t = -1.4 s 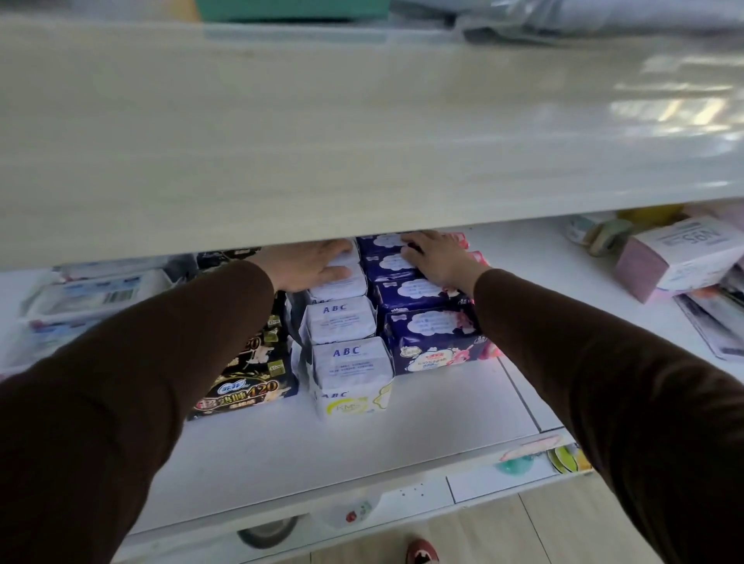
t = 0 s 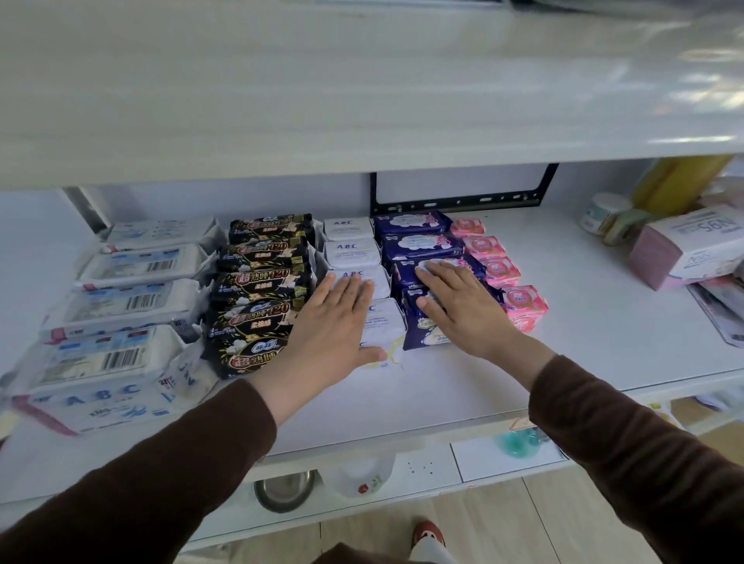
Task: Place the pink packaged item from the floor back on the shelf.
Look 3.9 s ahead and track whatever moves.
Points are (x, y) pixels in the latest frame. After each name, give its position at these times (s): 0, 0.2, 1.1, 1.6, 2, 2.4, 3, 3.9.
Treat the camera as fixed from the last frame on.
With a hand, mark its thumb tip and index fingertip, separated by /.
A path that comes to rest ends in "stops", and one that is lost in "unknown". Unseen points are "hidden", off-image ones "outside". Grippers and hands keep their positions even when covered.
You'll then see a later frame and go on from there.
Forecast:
large white ABC pad pack: (110, 378) (110, 378) (94, 381) (106, 378) (92, 380) stops
left hand: (392, 346)/(369, 273) (394, 349)/(367, 271) (54, 290)/(92, 322) (45, 277)/(95, 297) (64, 233)/(99, 255) (102, 226)/(128, 248) (54, 249)/(70, 254) (261, 337)/(244, 291)
right hand: (424, 298)/(422, 270) (420, 293)/(420, 266) (243, 291)/(244, 260) (258, 293)/(257, 264) (261, 223)/(274, 201) (275, 236)/(284, 219) (267, 246)/(276, 223) (290, 331)/(293, 291)

